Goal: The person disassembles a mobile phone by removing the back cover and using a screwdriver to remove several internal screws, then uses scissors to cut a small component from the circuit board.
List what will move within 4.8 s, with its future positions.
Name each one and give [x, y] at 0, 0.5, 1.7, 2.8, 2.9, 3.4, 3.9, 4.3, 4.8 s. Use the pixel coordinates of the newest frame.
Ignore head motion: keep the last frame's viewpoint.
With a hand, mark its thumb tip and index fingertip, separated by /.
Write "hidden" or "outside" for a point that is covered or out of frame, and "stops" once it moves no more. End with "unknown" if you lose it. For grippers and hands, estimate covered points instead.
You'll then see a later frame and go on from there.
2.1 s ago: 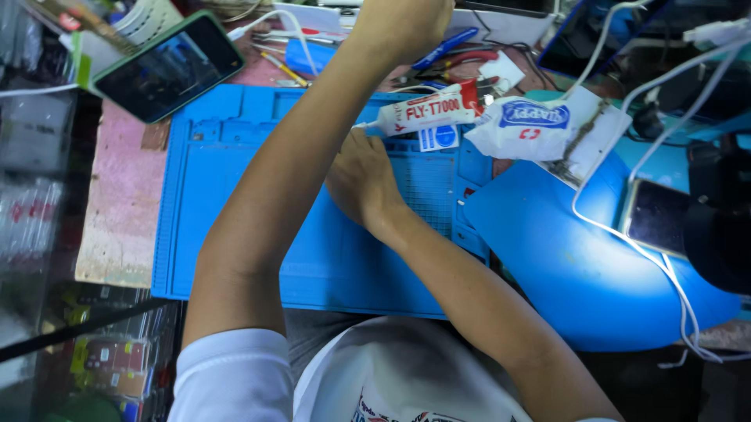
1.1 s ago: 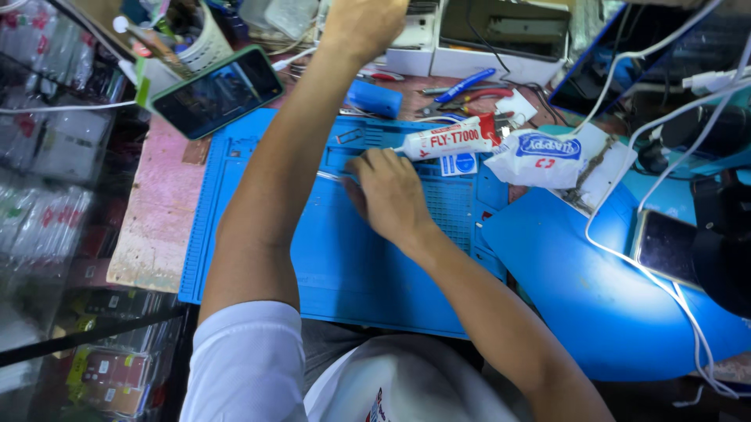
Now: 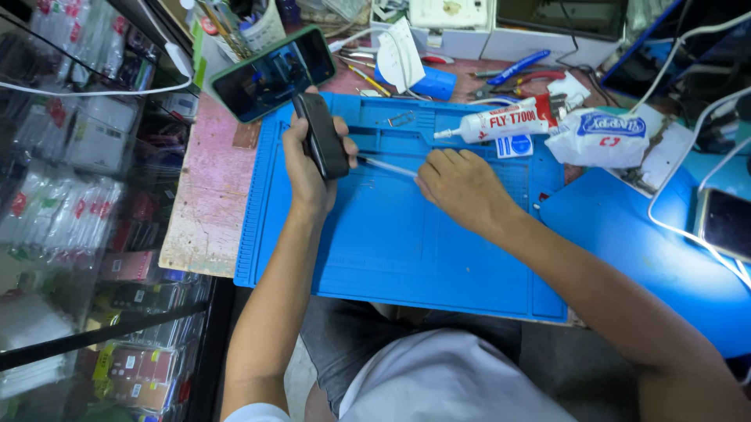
black keypad phone: [320, 135] [368, 161] [357, 233] [358, 239] [359, 240] [360, 238] [379, 239] [403, 254] [407, 252]
black phone back cover: hidden hidden [390, 128] [382, 148] stops
FLY-T7000 glue tube: [508, 121] [508, 121] [508, 121] [498, 144] [502, 137] [550, 82] [529, 85] [540, 91] [540, 91]
blue cylindrical power bank: [422, 81] [422, 81] [422, 81] [422, 81] [422, 81] [422, 81] [422, 81] [436, 80] [445, 58]
clear ballpoint pen: [393, 168] [431, 127] stops
left hand: [299, 122]/[315, 91] [351, 150]/[356, 116] [334, 225]/[366, 206] [336, 233]/[368, 207] [336, 234]/[368, 207] [338, 233]/[371, 209] [376, 251]/[385, 215] [417, 275]/[411, 231] [421, 273]/[415, 230]
right hand: [421, 185]/[431, 179] [415, 196]/[403, 166] [407, 163]/[394, 140] [503, 168]/[501, 121] [504, 154]/[502, 111] [570, 77]/[575, 48] [488, 96]/[486, 80] [451, 103]/[455, 67] [470, 76]/[475, 53]

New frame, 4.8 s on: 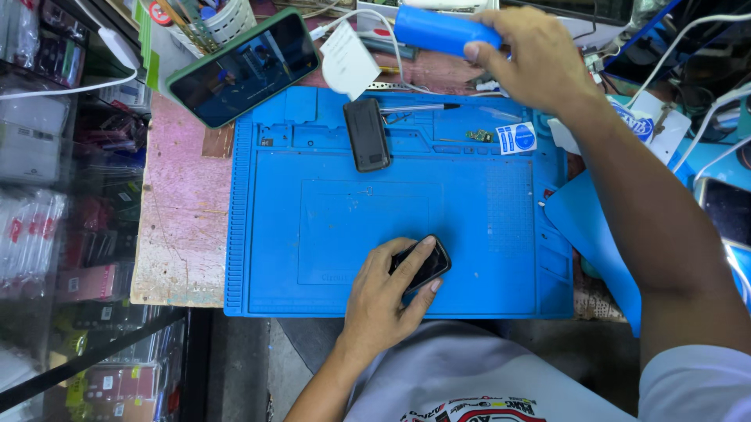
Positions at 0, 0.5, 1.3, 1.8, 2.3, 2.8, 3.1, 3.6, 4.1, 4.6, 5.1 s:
black keypad phone: [420, 263] [418, 261] [423, 256] [374, 281] [354, 274] [448, 128] [501, 44] [475, 104] [449, 165] [422, 228] [383, 225]
FLY-T7000 glue tube: [559, 73] [559, 73] [559, 73] [559, 73] [559, 73] [567, 68] [577, 40] [542, 80] stops
blue cylindrical power bank: [446, 33] [430, 67] [438, 68] stops
white Happy plastic packet: [628, 125] [628, 125] [628, 125] [628, 125] [615, 130] outside [714, 125] [638, 125] [580, 135] stops
left hand: [437, 283]/[428, 239] [434, 282]/[424, 237] [432, 284]/[421, 238] [393, 292]/[373, 266] [407, 248]/[392, 252] [531, 81]/[527, 54] [539, 54]/[528, 23] [492, 81]/[500, 44] [422, 101]/[425, 73] [431, 194]/[437, 180] [203, 117]/[176, 66]
right hand: [468, 53]/[472, 25] [442, 57]/[443, 36] [487, 130]/[484, 111] [533, 231]/[526, 210] [595, 171]/[616, 131] outside [709, 147]/outside [645, 141]/[687, 99] [578, 158]/[608, 101] [546, 149]/[551, 115] [380, 93]/[365, 78]

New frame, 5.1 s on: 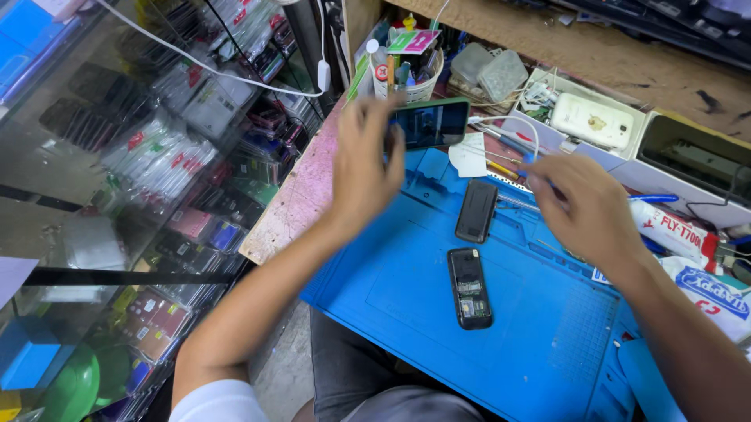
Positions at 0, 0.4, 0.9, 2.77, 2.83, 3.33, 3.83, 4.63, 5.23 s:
black keypad phone: [469, 288] [469, 288] [469, 288] [469, 288] [469, 288] [469, 288] [469, 288] [474, 201] [513, 239]
black phone back cover: [476, 211] [476, 211] [476, 211] [476, 211] [476, 211] [476, 211] [546, 234] [535, 245] [562, 260]
silver precision screwdriver: hidden hidden hidden [561, 293] [562, 293] [516, 248] [567, 222] [557, 243] [570, 252]
left hand: [394, 141]/[404, 103] [356, 59]/[384, 35] [369, 45]/[366, 25] unknown
right hand: [533, 179]/[525, 164] [436, 50]/[431, 39] [451, 44]/[450, 28] [553, 292]/[556, 271] [552, 296]/[551, 273] [505, 260]/[521, 263] [567, 235]/[581, 228] [534, 277]/[561, 240] [575, 271]/[585, 252]

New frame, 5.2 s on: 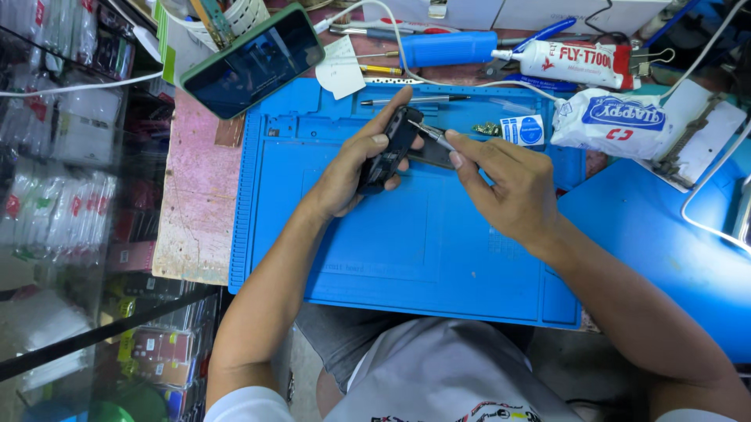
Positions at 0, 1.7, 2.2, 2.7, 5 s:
black keypad phone: [391, 149] hidden [421, 368] [426, 119] hidden
silver precision screwdriver: [439, 138] hidden [465, 122] [476, 118] hidden
left hand: [384, 142]/[406, 91] [372, 309]/[374, 280] [419, 385]/[453, 338] [408, 114]/[431, 77] [507, 161]/[517, 144]

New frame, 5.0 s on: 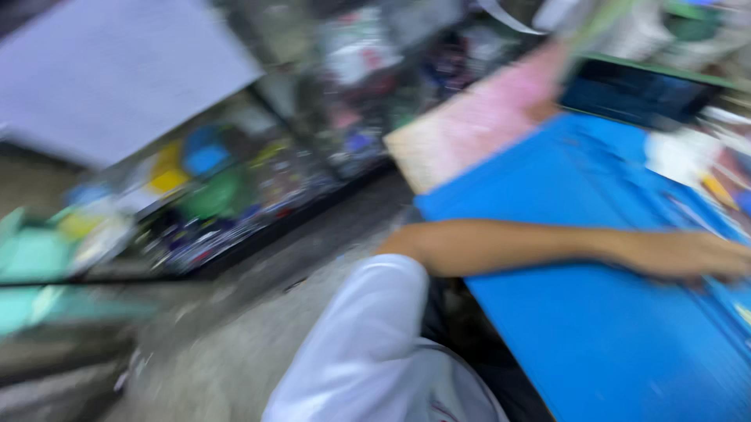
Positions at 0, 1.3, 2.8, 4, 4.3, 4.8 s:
black keypad phone: hidden [689, 191] [689, 202] [583, 313] [583, 307] [624, 302]
silver precision screwdriver: hidden [733, 245] [702, 245] [616, 361] [629, 362] [662, 376]
left hand: [700, 270]/[724, 263] [721, 163]/outside [731, 191]/outside [612, 305]/[628, 274] [607, 304]/[623, 269] [640, 333]/[670, 287]
right hand: [710, 178]/[726, 177] [729, 260]/outside [723, 263]/[702, 266] [611, 365]/[641, 361] [618, 371]/[646, 368] [652, 376]/[674, 375]

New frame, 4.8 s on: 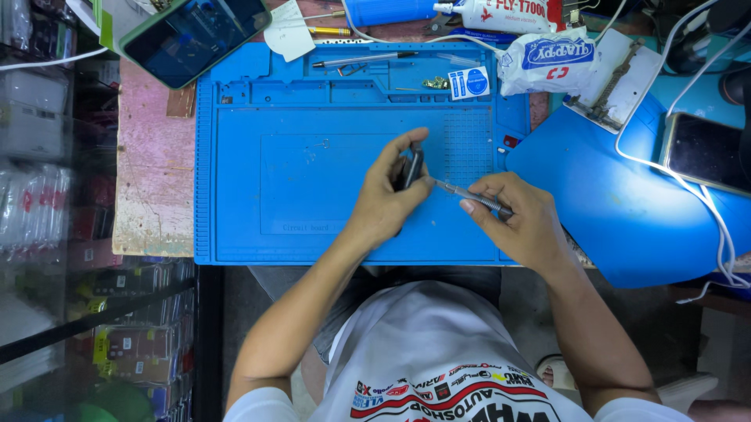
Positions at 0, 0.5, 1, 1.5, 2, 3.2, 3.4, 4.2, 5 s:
black keypad phone: [410, 171] [382, 120] [348, 178] [357, 183] [377, 184] [370, 176] [367, 190] [367, 185] [374, 188]
silver precision screwdriver: [472, 197] [478, 188] [390, 237] [390, 235] [397, 232] [405, 233] [396, 233] [406, 228] [418, 227]
left hand: [434, 184]/[425, 133] [392, 93]/[383, 65] [332, 145]/[396, 124] [353, 157]/[386, 120] [392, 171]/[387, 120] [390, 173]/[378, 122] [375, 164]/[379, 122] [359, 149]/[385, 121] [369, 150]/[392, 125]
right hand: [466, 203]/[477, 189] [473, 193]/[477, 178] [393, 243]/[388, 225] [399, 245]/[394, 227] [421, 246]/[407, 225] [413, 239]/[414, 228] [401, 238]/[401, 223] [402, 235]/[411, 218] [417, 243]/[428, 217]

